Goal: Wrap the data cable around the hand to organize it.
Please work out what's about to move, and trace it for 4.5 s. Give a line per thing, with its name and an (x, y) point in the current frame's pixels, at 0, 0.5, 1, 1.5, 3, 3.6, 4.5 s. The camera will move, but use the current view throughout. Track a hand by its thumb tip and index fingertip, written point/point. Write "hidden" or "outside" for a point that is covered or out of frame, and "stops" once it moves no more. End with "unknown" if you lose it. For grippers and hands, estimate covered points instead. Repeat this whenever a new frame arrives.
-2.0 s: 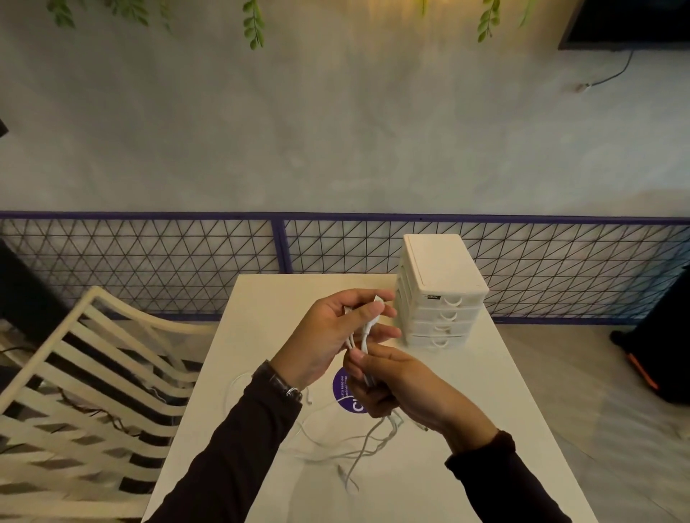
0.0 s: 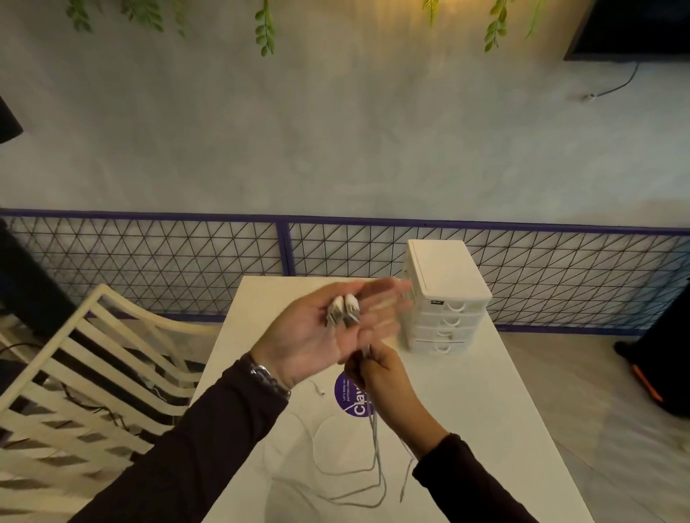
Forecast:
bunch of white data cables: (361, 356) (343, 324) (360, 321) (356, 391) (332, 290) (357, 341) (345, 320)
left hand: (368, 283)/(405, 287) (301, 234)/(318, 218) (376, 332)/(402, 313) (374, 398)/(372, 433) (334, 248)/(355, 266) (375, 349)/(389, 354) (341, 287)/(333, 314)
right hand: (363, 379)/(339, 368) (360, 363)/(357, 365) (368, 352)/(370, 372) (374, 386)/(370, 370) (346, 363)/(343, 353) (382, 355)/(381, 344) (385, 329)/(365, 332)

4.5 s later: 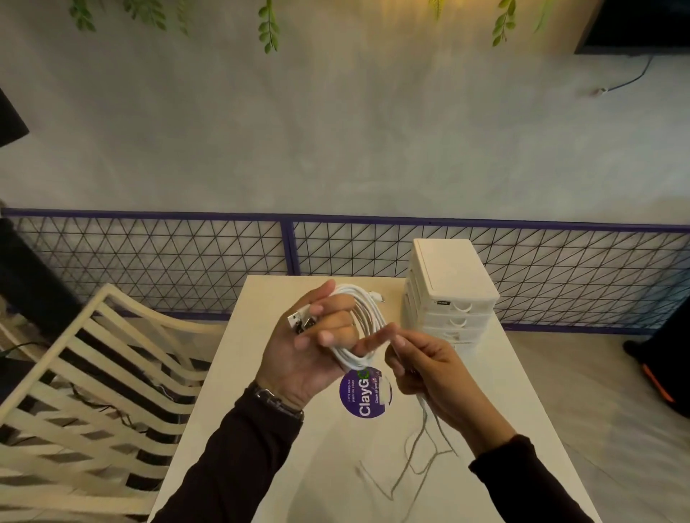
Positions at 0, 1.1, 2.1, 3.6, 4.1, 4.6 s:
bunch of white data cables: (350, 324) (345, 316) (383, 368) (351, 329) (389, 368) (340, 327)
left hand: (347, 290)/(338, 319) (365, 308)/(381, 319) (390, 339)/(372, 369) (384, 330)/(391, 352) (410, 361)/(389, 396) (330, 296)/(327, 320)
right hand: (391, 333)/(371, 335) (391, 369)/(388, 361) (409, 317)/(404, 338) (426, 345)/(413, 334) (395, 325)/(381, 321) (376, 346)/(353, 341)

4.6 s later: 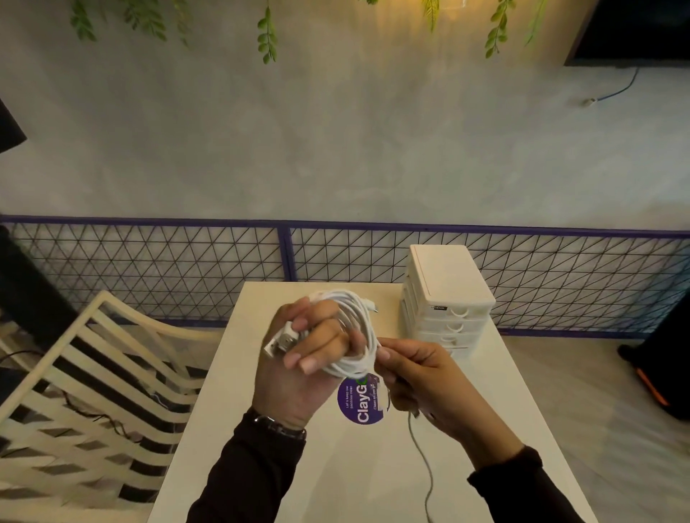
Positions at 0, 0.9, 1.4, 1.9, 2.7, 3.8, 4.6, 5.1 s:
bunch of white data cables: (340, 332) (342, 319) (344, 335) (356, 359) (329, 345) (329, 352) (353, 362) (352, 358)
left hand: (330, 301)/(328, 325) (371, 316)/(378, 317) (346, 316)/(359, 337) (336, 327)/(338, 353) (308, 325)/(316, 354) (309, 324)/(310, 365) (332, 327)/(325, 372) unknown
right hand: (376, 350)/(352, 346) (363, 370)/(386, 370) (372, 400)/(390, 355) (404, 369)/(399, 363) (333, 489)/(334, 491) (436, 351)/(423, 354) (385, 354)/(416, 363) (356, 368)/(391, 331)

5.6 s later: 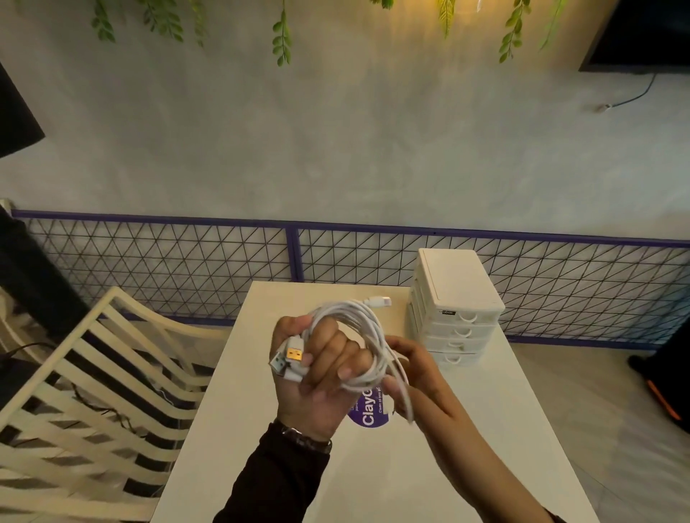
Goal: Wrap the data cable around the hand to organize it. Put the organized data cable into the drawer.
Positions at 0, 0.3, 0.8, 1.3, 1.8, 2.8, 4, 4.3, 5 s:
bunch of white data cables: (345, 343) (310, 326) (303, 324) (346, 337) (359, 366) (381, 382) (414, 394) (414, 412) (393, 372)
left hand: (324, 309)/(323, 355) (297, 298)/(293, 335) (296, 295)/(293, 328) (329, 311)/(329, 342) (350, 355)/(356, 362) (371, 373)/(384, 370) (413, 393)/(425, 375) (409, 396)/(424, 395) (388, 366)/(395, 362)
right hand: (384, 389)/(364, 346) (440, 384)/(435, 396) (516, 364)/(523, 374) (631, 337)/(612, 341) (593, 342)/(575, 339) (421, 410)/(417, 417) (408, 388)/(389, 352) (390, 369)/(370, 334) (463, 410)/(457, 380)

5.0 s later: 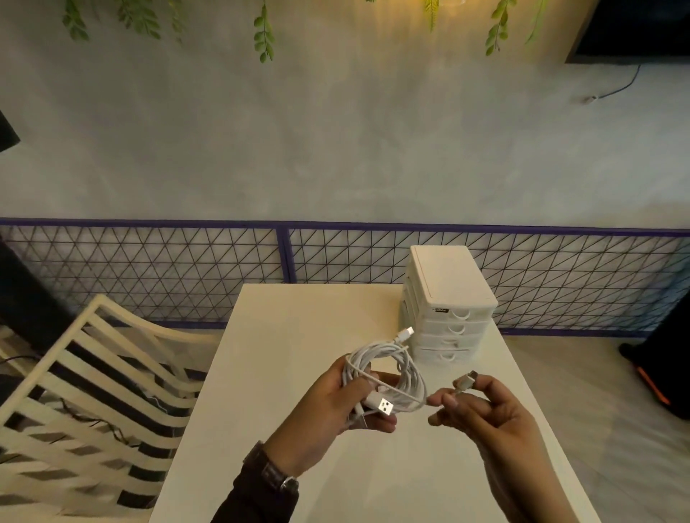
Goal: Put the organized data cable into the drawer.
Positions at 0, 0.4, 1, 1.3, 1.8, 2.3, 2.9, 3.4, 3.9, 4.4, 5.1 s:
bunch of white data cables: (384, 380) (373, 376) (382, 398) (379, 404) (376, 423) (375, 421) (403, 430) (413, 419) (408, 410) (413, 411) (371, 446)
left hand: (379, 373)/(386, 368) (362, 367)/(373, 370) (373, 379)/(380, 376) (366, 378)/(376, 376) (359, 387)/(370, 366) (361, 381)/(362, 350) (381, 411)/(401, 415) (396, 428)/(417, 423) (396, 424)/(421, 423) (342, 371)/(358, 370) (390, 355)/(402, 352)
right hand: (455, 419)/(449, 384) (424, 414)/(426, 407) (400, 385)/(392, 372) (394, 393)/(385, 382) (389, 415)/(390, 400) (391, 408)/(386, 404) (416, 378)/(416, 370) (431, 365)/(407, 371) (431, 369)/(414, 361) (428, 376)/(410, 369) (373, 409)/(364, 403)

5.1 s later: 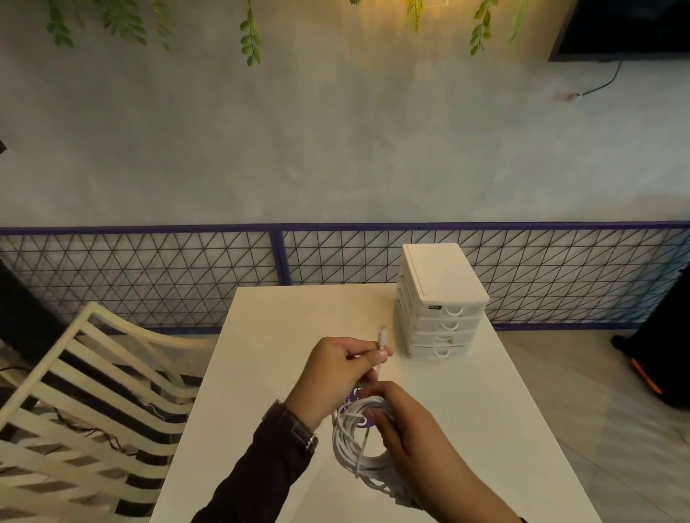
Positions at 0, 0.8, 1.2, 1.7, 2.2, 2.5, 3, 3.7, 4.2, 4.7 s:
bunch of white data cables: (364, 442) (387, 423) (397, 405) (400, 403) (397, 407) (397, 411) (391, 410) (402, 411) (408, 410) (416, 414)
left hand: (382, 352)/(394, 348) (378, 389)/(382, 378) (309, 346)/(320, 348) (423, 405)/(415, 370) (404, 378)/(397, 340) (406, 399)/(378, 336) (401, 398)/(382, 377) (346, 380)/(372, 359) (344, 386)/(323, 366) (420, 408)/(405, 386)
right hand: (366, 405)/(357, 400) (390, 383)/(378, 378) (411, 369)/(396, 365) (409, 370)/(397, 367) (415, 369)/(397, 366) (415, 370)/(403, 369) (401, 388)/(402, 388) (420, 387)/(408, 372) (420, 380)/(404, 366) (408, 380)/(404, 363)

